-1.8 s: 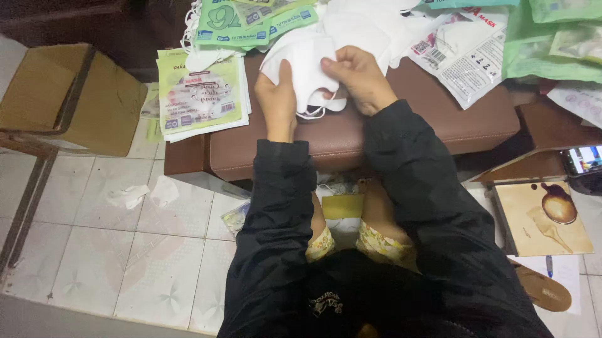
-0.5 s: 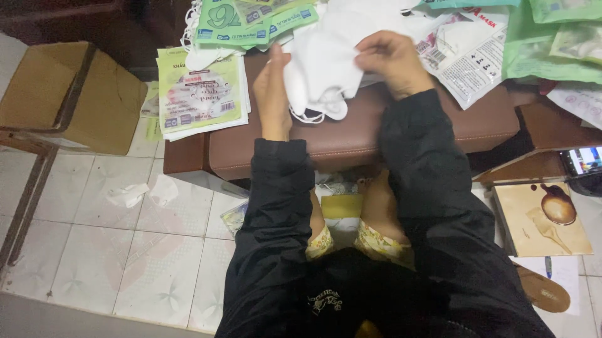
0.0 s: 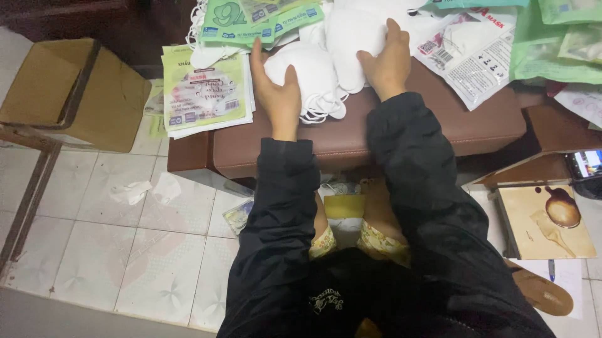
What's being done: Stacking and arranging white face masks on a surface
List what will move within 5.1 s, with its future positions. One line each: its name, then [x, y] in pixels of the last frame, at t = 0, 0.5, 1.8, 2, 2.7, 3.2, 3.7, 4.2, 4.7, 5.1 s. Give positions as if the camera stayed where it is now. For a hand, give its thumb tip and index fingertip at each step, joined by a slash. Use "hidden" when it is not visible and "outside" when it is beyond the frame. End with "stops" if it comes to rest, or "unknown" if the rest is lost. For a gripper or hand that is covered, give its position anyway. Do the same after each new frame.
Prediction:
stack of white face masks: [306, 77] [304, 76] [310, 84] [316, 82] [293, 71] [295, 75] [302, 74] [302, 79] [319, 88] [310, 77]
white face mask: hidden hidden [334, 61] [322, 65] hidden hidden hidden hidden hidden hidden
white face mask: hidden hidden hidden hidden [350, 50] [355, 31] hidden hidden hidden hidden
white face mask: hidden hidden hidden hidden hidden hidden [366, 51] [376, 37] [324, 86] hidden
left hand: [286, 71]/[258, 40] [283, 69]/[287, 58] [286, 67]/[268, 37] [297, 53]/[282, 29] [273, 68]/[270, 56] [268, 50]/[279, 54] [279, 72]/[264, 44] [277, 77]/[286, 62] [300, 71]/[303, 65] [282, 62]/[283, 56]
right hand: [360, 52]/[391, 20] [375, 39]/[387, 26] [362, 35]/[360, 40] [333, 54]/[340, 38] [376, 49]/[378, 47] [380, 24]/[391, 29] [365, 72]/[393, 59] [412, 22]/[411, 20] [357, 46]/[354, 50] [370, 62]/[382, 49]

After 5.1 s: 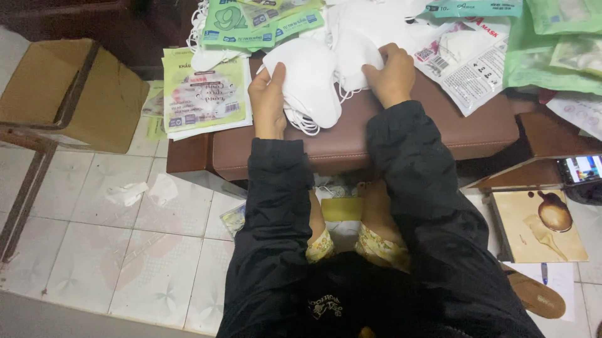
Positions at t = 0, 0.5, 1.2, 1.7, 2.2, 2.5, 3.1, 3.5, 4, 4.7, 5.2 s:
stack of white face masks: [309, 80] [306, 97] [314, 89] [311, 90] [317, 89] [319, 90] [318, 105] [307, 82] [305, 88] [304, 83] [305, 83]
white face mask: [359, 58] [332, 61] hidden hidden hidden hidden hidden hidden hidden hidden hidden
white face mask: hidden hidden hidden hidden [356, 45] [359, 41] [317, 66] hidden hidden hidden hidden
white face mask: hidden hidden hidden hidden hidden hidden hidden [363, 47] [345, 50] hidden hidden
white face mask: hidden hidden hidden hidden hidden hidden hidden hidden hidden [369, 39] [382, 34]
left hand: [281, 64]/[282, 59] [285, 54]/[297, 61] [295, 67]/[297, 66] [291, 62]/[292, 55] [290, 74]/[271, 37] [294, 75]/[296, 49] [297, 63]/[296, 57] [287, 74]/[288, 59] [281, 54]/[290, 57] [282, 72]/[243, 45] [283, 73]/[287, 61]
right hand: [367, 66]/[380, 54] [356, 49]/[358, 45] [382, 44]/[389, 39] [384, 28]/[380, 26] [371, 48]/[385, 27] [382, 58]/[381, 46] [343, 53]/[349, 56] [372, 47]/[405, 17] [372, 33]/[375, 31] [381, 42]/[396, 28] [422, 14]/[428, 15]

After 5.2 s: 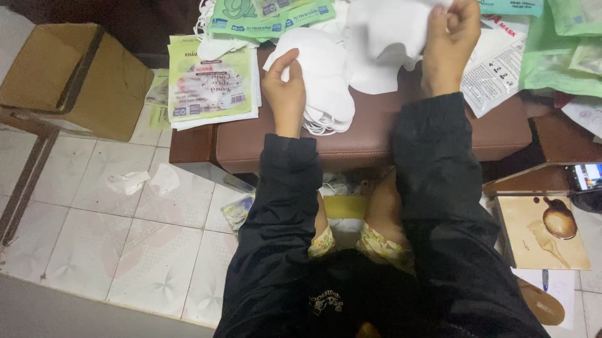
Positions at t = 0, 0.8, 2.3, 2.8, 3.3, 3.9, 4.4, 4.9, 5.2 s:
stack of white face masks: [315, 75] [317, 76] [313, 87] [279, 57] [275, 56] [321, 69] [326, 75] [328, 81] [323, 77]
white face mask: hidden hidden [350, 60] [269, 50] [266, 50] hidden hidden hidden hidden
white face mask: hidden hidden hidden hidden hidden hidden [382, 37] [378, 46] [405, 26]
left hand: [293, 64]/[297, 52] [293, 65]/[297, 52] [297, 60]/[303, 47] [247, 59]/[242, 49] [245, 60]/[240, 50] [296, 58]/[293, 49] [303, 57]/[302, 50] [308, 59]/[307, 55] [302, 55]/[299, 48]
right hand: [439, 8]/[446, 10] [389, 48]/[404, 34] [380, 35]/[382, 33] [314, 92]/[344, 40] [318, 79]/[341, 30] [412, 38]/[403, 19] [406, 28]/[395, 10] [389, 50]/[410, 31] [428, 20]/[453, 0]

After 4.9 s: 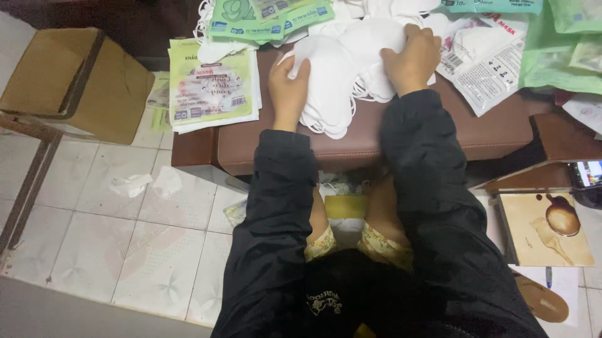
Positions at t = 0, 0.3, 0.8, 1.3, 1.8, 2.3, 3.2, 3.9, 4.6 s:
stack of white face masks: [325, 83] [319, 78] [285, 79] [183, 79] [202, 86] [286, 74] [317, 81] [304, 81] [309, 84]
white face mask: [374, 47] [401, 27] [283, 55] hidden hidden hidden hidden hidden hidden
white face mask: hidden hidden hidden hidden hidden hidden hidden [379, 37] [309, 53]
left hand: [305, 61]/[303, 57] [299, 58]/[296, 50] [265, 58]/[255, 49] [159, 96]/[95, 98] [177, 92]/[113, 85] [263, 62]/[244, 34] [290, 58]/[283, 47] [278, 70]/[285, 56] [287, 64]/[278, 50]
right hand: [385, 50]/[407, 31] [423, 20]/[448, 0] [299, 47]/[310, 23] [221, 104]/[218, 61] [266, 32]/[267, 5] [347, 41]/[350, 35] [393, 46]/[414, 23] [404, 35]/[423, 14] [339, 61]/[341, 62]

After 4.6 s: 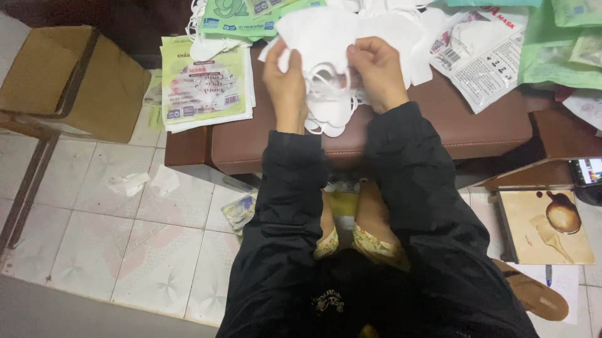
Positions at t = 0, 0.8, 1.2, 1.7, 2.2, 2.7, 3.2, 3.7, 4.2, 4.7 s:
stack of white face masks: [318, 75] [292, 56] [270, 56] [296, 60] [279, 60] [296, 64] [285, 59] [315, 79] [287, 60] [300, 70]
white face mask: [318, 42] [294, 44] hidden hidden hidden hidden hidden hidden hidden hidden
white face mask: hidden hidden [349, 39] [301, 59] hidden hidden hidden hidden hidden hidden
white face mask: hidden hidden hidden hidden [360, 48] [299, 61] hidden hidden hidden hidden
white face mask: hidden hidden hidden hidden hidden hidden [353, 47] [320, 54] hidden hidden
left hand: [295, 54]/[286, 41] [271, 62]/[271, 47] [259, 64]/[261, 50] [282, 59]/[253, 46] [263, 55]/[261, 47] [277, 61]/[243, 41] [263, 62]/[260, 46] [304, 54]/[301, 61] [268, 61]/[269, 49] [272, 44]/[281, 46]
right hand: [349, 50]/[351, 52] [341, 85]/[339, 65] [370, 41]/[375, 29] [346, 67]/[364, 45] [399, 23]/[403, 25] [350, 56]/[365, 36] [380, 33]/[387, 22] [350, 49]/[349, 37] [348, 73]/[350, 66] [383, 29]/[384, 31]

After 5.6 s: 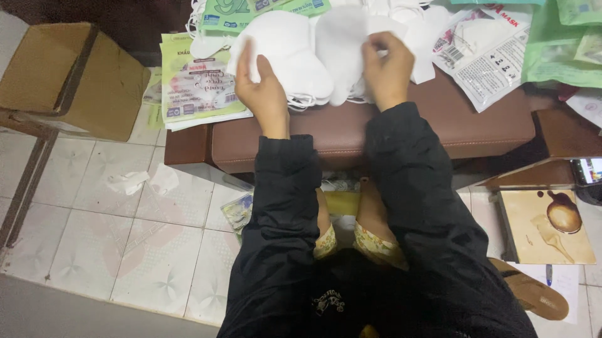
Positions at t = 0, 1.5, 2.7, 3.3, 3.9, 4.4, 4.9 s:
stack of white face masks: [284, 58] [311, 68] [312, 70] [302, 63] [310, 70] [301, 64] [310, 73]
white face mask: hidden [370, 52] [334, 56] hidden hidden hidden hidden
white face mask: hidden hidden hidden [358, 47] [314, 51] hidden hidden
white face mask: hidden hidden hidden hidden hidden [362, 48] [317, 60]
left hand: [260, 59]/[249, 42] [293, 53]/[295, 48] [304, 47]/[299, 50] [292, 62]/[292, 47] [300, 56]/[299, 59] [286, 61]/[282, 42] [302, 49]/[300, 44]
right hand: [369, 44]/[366, 43] [385, 44]/[395, 31] [339, 63]/[342, 38] [374, 67]/[380, 48] [346, 64]/[346, 54] [381, 59]/[385, 41] [341, 65]/[342, 49]

